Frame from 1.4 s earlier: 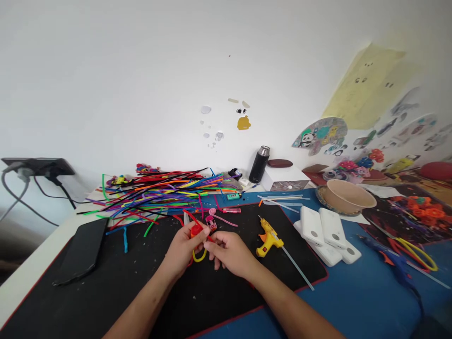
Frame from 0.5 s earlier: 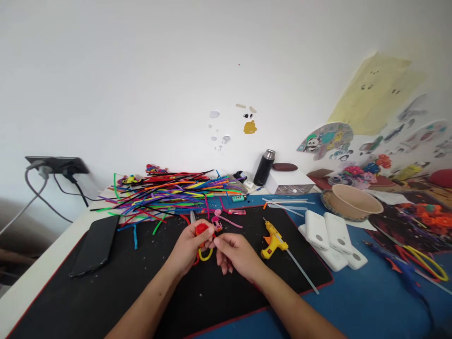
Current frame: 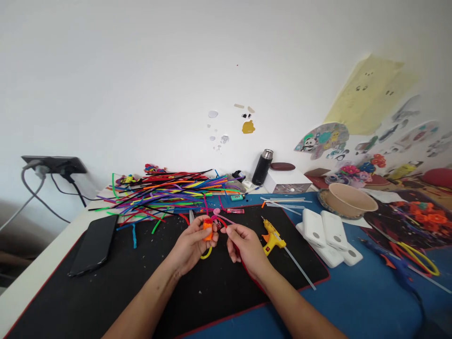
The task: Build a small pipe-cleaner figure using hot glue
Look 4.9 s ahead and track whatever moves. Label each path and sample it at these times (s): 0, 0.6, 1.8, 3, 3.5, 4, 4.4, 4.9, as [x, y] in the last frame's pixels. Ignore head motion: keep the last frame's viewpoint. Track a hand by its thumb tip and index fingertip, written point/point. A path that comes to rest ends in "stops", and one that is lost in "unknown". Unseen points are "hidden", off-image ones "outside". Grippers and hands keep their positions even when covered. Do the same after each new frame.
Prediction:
orange and red pipe-cleaner figure: [208, 229] [211, 231] [213, 230] [205, 225] [209, 229] [216, 235] [211, 229] [208, 226]
yellow hot glue gun: [273, 237] [273, 237] [273, 237] [273, 237] [272, 237] [262, 233] [227, 231] [226, 228]
left hand: [214, 230]/[212, 220] [214, 222]/[217, 214] [221, 234]/[221, 220] [215, 231]/[212, 217] [218, 234]/[218, 220] [224, 241]/[225, 227] [220, 236]/[219, 222] [217, 232]/[214, 218]
right hand: [226, 226]/[221, 232] [222, 232]/[218, 240] [222, 235]/[221, 246] [232, 253]/[229, 258] [271, 260]/[260, 245] [257, 253]/[247, 242] [227, 254]/[213, 241] [216, 268]/[211, 234]

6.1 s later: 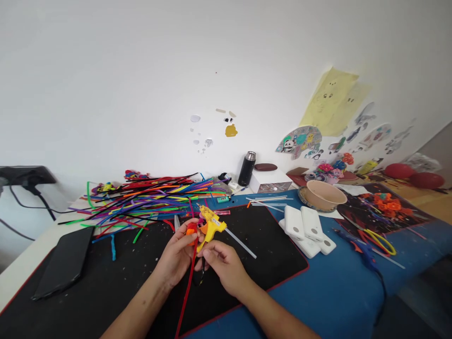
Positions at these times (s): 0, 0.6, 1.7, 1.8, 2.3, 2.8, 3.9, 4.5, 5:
orange and red pipe-cleaner figure: [191, 230] [196, 233] [188, 229] [188, 230] [179, 224] [188, 228] [187, 230] [177, 225] [179, 226]
yellow hot glue gun: [212, 225] [213, 226] [227, 232] [229, 225] [211, 212] [218, 213] [220, 211] [213, 217] [213, 219]
left hand: [199, 234]/[199, 217] [205, 237]/[205, 223] [201, 231]/[195, 220] [202, 231]/[195, 220] [193, 222]/[185, 215] [203, 230]/[194, 217] [202, 229]/[193, 226] [191, 222]/[183, 220] [192, 223]/[184, 221]
right hand: [203, 250]/[199, 257] [210, 237]/[209, 244] [224, 228]/[215, 234] [225, 222]/[218, 230] [199, 215]/[199, 220] [203, 220]/[204, 220] [209, 214]/[207, 219] [206, 220]/[212, 244] [205, 221]/[208, 240]

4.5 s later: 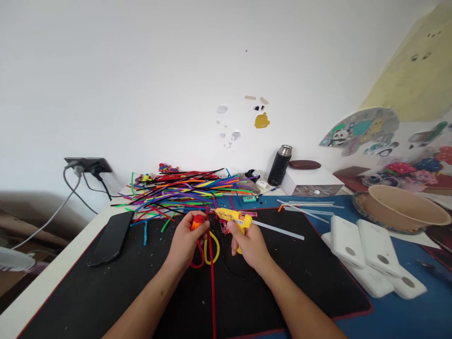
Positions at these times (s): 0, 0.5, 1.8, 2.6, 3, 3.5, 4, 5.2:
right hand: [228, 221]/[234, 248] [227, 222]/[230, 243] stops

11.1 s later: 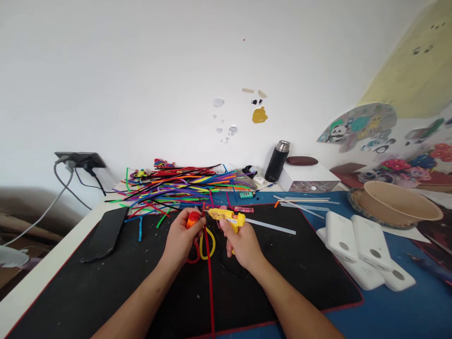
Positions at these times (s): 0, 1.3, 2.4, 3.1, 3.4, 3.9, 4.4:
yellow hot glue gun: [230, 218] [230, 218] [233, 217] [233, 217] [230, 218] [271, 225] [276, 234]
right hand: [220, 219]/[225, 240] [220, 219]/[225, 241] [223, 217]/[226, 238] [223, 216]/[226, 235] [223, 217]/[222, 232] [270, 212]/[259, 222] [281, 225]/[265, 234]

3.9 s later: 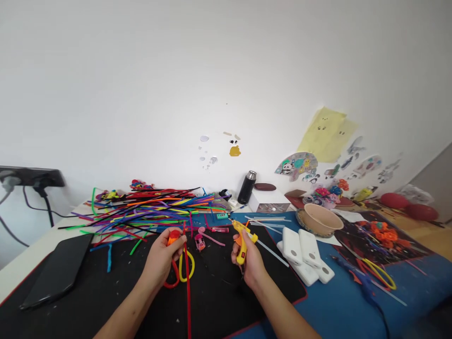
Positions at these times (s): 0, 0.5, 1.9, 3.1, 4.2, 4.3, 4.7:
orange and red pipe-cleaner figure: [174, 237] [177, 240] [176, 239] [186, 235] [188, 237] stops
yellow hot glue gun: [244, 239] [247, 248] [246, 252] stops
left hand: [189, 235]/[182, 236] [192, 237]/[185, 238] [191, 235]/[183, 238] [192, 236]/[189, 233] [195, 240]/[194, 227] [195, 241]/[194, 228] [193, 237]/[195, 229]
right hand: [243, 228]/[234, 238] [251, 240]/[239, 249] [193, 231]/[191, 240] [203, 232]/[201, 241] [200, 240]/[200, 244] stops

